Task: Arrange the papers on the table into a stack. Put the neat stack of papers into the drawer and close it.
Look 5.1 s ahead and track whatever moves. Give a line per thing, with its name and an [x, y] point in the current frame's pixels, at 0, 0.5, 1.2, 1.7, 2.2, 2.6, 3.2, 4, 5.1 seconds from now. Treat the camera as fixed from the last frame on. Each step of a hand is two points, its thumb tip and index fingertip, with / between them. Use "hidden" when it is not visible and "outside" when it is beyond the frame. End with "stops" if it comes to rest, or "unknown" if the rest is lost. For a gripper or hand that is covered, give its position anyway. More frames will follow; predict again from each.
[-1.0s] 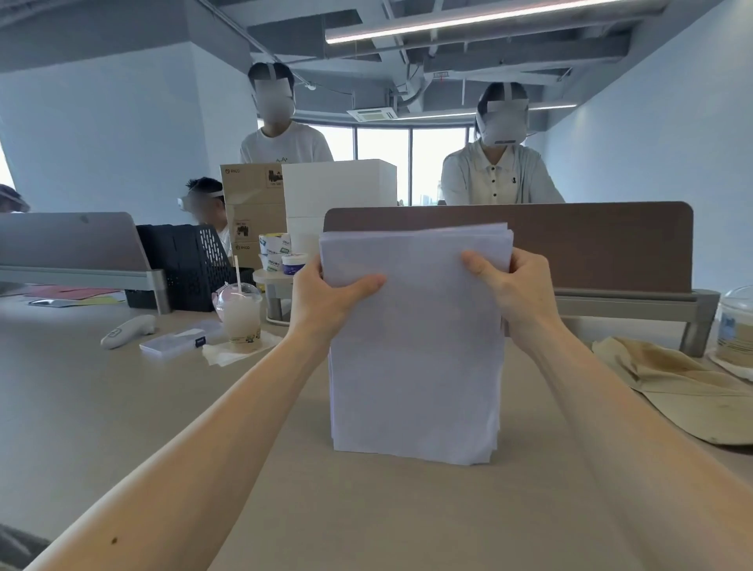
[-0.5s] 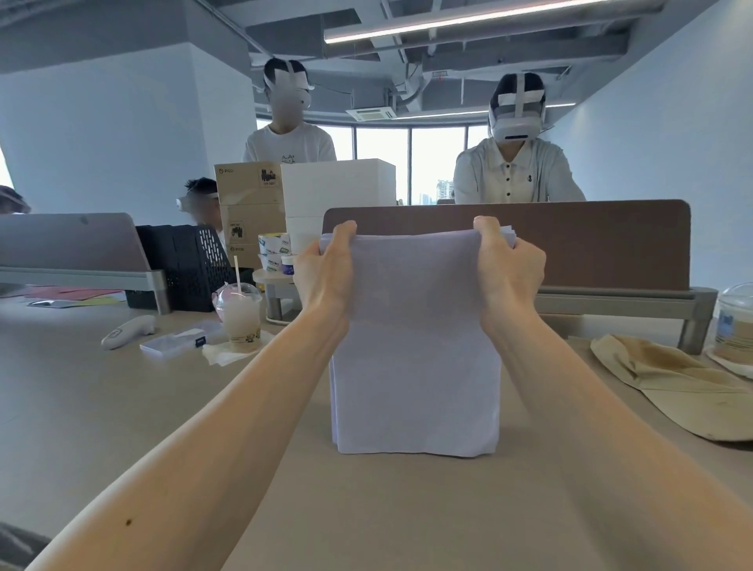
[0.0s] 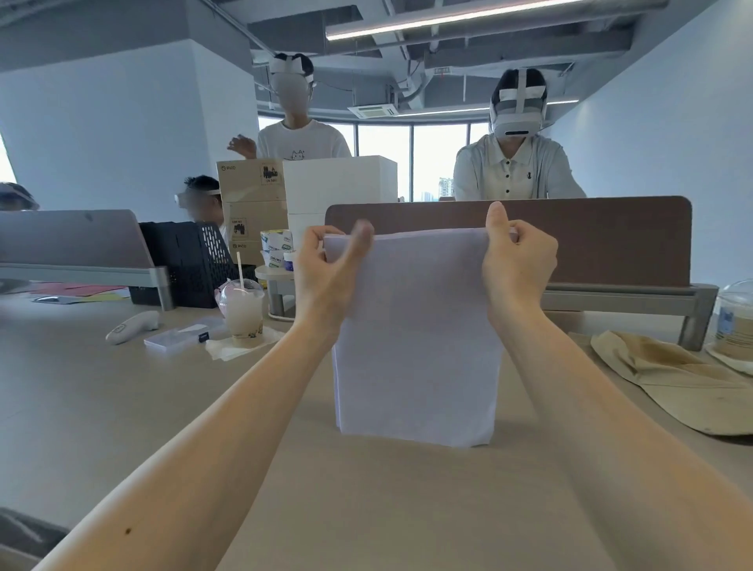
stack of white papers: [414, 338] [388, 318] [428, 341] [429, 364] [426, 374] [422, 378] [382, 338] [235, 389] outside
left hand: [367, 226]/[349, 248] [373, 245]/[363, 245] [366, 337]/[347, 325] [367, 351]/[353, 335] [367, 361]/[351, 351] [367, 373]/[349, 366] [307, 345]/[312, 352] [147, 401]/[146, 414] outside
right hand: [501, 205]/[506, 254] [454, 251]/[460, 252] [494, 306]/[496, 313] [489, 351]/[490, 330] [492, 355]/[488, 331] [486, 355]/[485, 342] [451, 348]/[448, 343] [324, 369]/[327, 376] outside

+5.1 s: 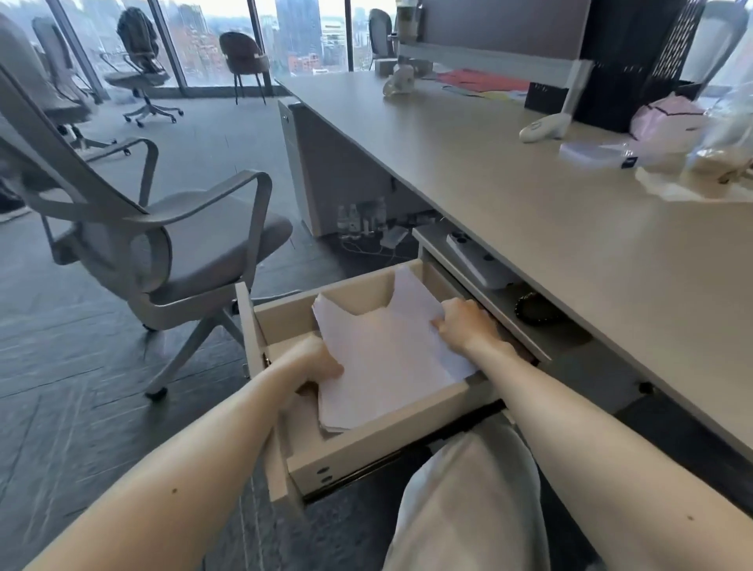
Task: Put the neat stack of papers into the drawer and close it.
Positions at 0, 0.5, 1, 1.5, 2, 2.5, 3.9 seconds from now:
stack of white papers: [386, 353] [382, 357] [378, 360] [382, 356] [380, 361] [383, 359] [418, 344]
light wooden drawer: [371, 367] [371, 367] [371, 367] [371, 367] [371, 367] [371, 367] [404, 354]

